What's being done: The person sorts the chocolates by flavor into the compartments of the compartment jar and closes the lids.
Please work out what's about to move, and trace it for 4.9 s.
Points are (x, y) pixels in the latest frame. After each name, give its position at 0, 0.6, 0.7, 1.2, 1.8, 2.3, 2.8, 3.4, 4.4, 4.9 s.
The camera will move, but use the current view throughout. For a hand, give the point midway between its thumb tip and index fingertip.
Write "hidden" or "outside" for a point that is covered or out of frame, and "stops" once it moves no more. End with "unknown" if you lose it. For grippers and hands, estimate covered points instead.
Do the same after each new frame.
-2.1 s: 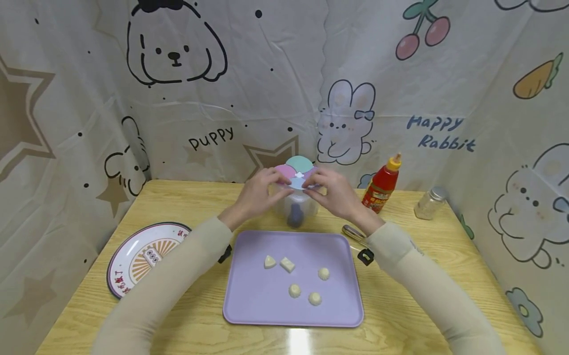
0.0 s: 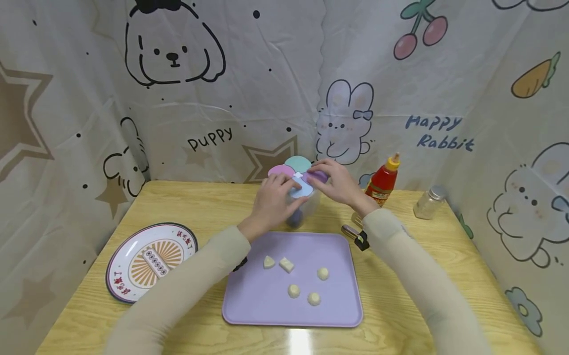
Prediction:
metal tongs: (356, 235) (356, 235) (356, 235) (356, 235) (356, 235) (356, 235) (356, 235) (356, 235) (376, 241) (376, 240)
left hand: (302, 195) (288, 193) (285, 191) (279, 186) (281, 191) (281, 187) (288, 177) stops
right hand: (307, 177) (309, 190) (308, 194) (302, 200) (294, 198) (297, 188) (304, 175) (325, 178) (381, 242) (379, 246)

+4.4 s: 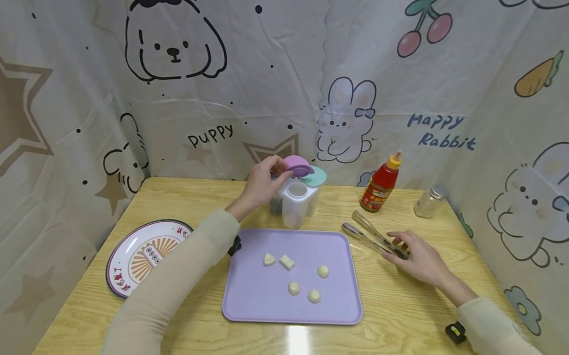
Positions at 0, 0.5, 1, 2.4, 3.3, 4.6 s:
metal tongs: (378, 240) (378, 239) (378, 233) (360, 277) (359, 267) (331, 188)
round white chocolate: (323, 271) (323, 271) (323, 271) (323, 270) (324, 259) (298, 184)
right hand: (381, 241) (379, 245) (382, 239) (366, 281) (367, 272) (342, 196)

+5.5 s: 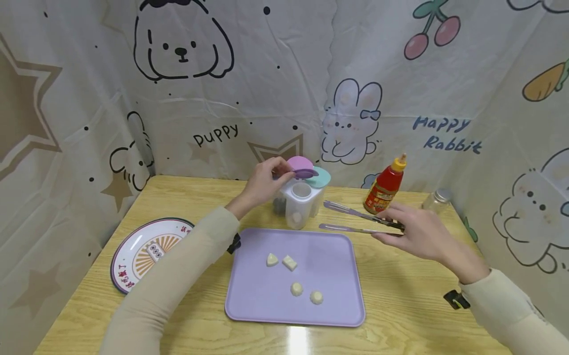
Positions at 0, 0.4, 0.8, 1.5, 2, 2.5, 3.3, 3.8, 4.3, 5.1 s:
metal tongs: (366, 223) (367, 258) (356, 291) (356, 292) (355, 280) (357, 243) (341, 192) (336, 191) (352, 208) (342, 268)
round white chocolate: (317, 297) (317, 297) (317, 297) (317, 289) (321, 275) (324, 234) (309, 181) (298, 213) hidden hidden
right hand: (372, 228) (372, 261) (361, 290) (362, 295) (362, 285) (365, 248) (350, 199) (346, 198) (360, 215) (350, 269)

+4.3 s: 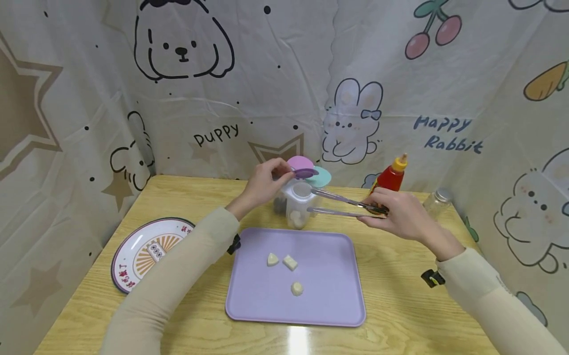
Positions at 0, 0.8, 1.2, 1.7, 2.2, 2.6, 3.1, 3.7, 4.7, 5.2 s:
metal tongs: (352, 208) (343, 268) (335, 283) (333, 286) (335, 283) (346, 246) (344, 197) (339, 191) (341, 241) (327, 261)
round white chocolate: (297, 289) (297, 289) (297, 289) (297, 286) (298, 282) (307, 241) (306, 191) (300, 210) hidden hidden
right hand: (361, 215) (350, 269) (343, 283) (340, 286) (343, 282) (353, 251) (353, 205) (348, 198) (349, 245) (334, 263)

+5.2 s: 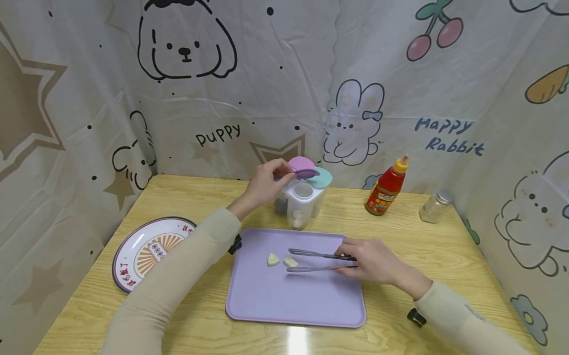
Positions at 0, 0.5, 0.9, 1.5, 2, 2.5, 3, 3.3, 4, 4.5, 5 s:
metal tongs: (327, 261) (324, 262) (324, 262) (344, 246) (355, 219) (345, 194) (342, 193) (347, 199) (328, 239) (308, 255) (304, 255)
rectangular white chocolate: (291, 262) (290, 261) (290, 260) (309, 242) (313, 211) (307, 186) hidden hidden hidden hidden hidden
right hand: (335, 263) (332, 263) (334, 264) (351, 251) (364, 227) (355, 202) (351, 200) (355, 206) (336, 240) (318, 254) (312, 254)

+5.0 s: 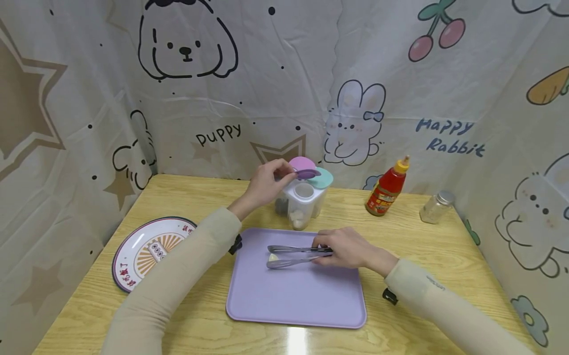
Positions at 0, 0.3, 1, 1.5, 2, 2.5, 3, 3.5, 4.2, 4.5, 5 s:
metal tongs: (304, 255) (304, 256) (323, 254) (342, 223) (344, 196) (339, 192) (355, 202) (372, 223) (375, 231) (376, 231) (377, 235)
triangular white chocolate: (273, 257) (273, 258) (289, 254) (305, 218) (308, 190) (305, 186) hidden hidden hidden hidden hidden
right hand: (313, 254) (313, 257) (331, 256) (348, 230) (352, 204) (346, 200) (362, 210) (377, 230) (376, 237) stops

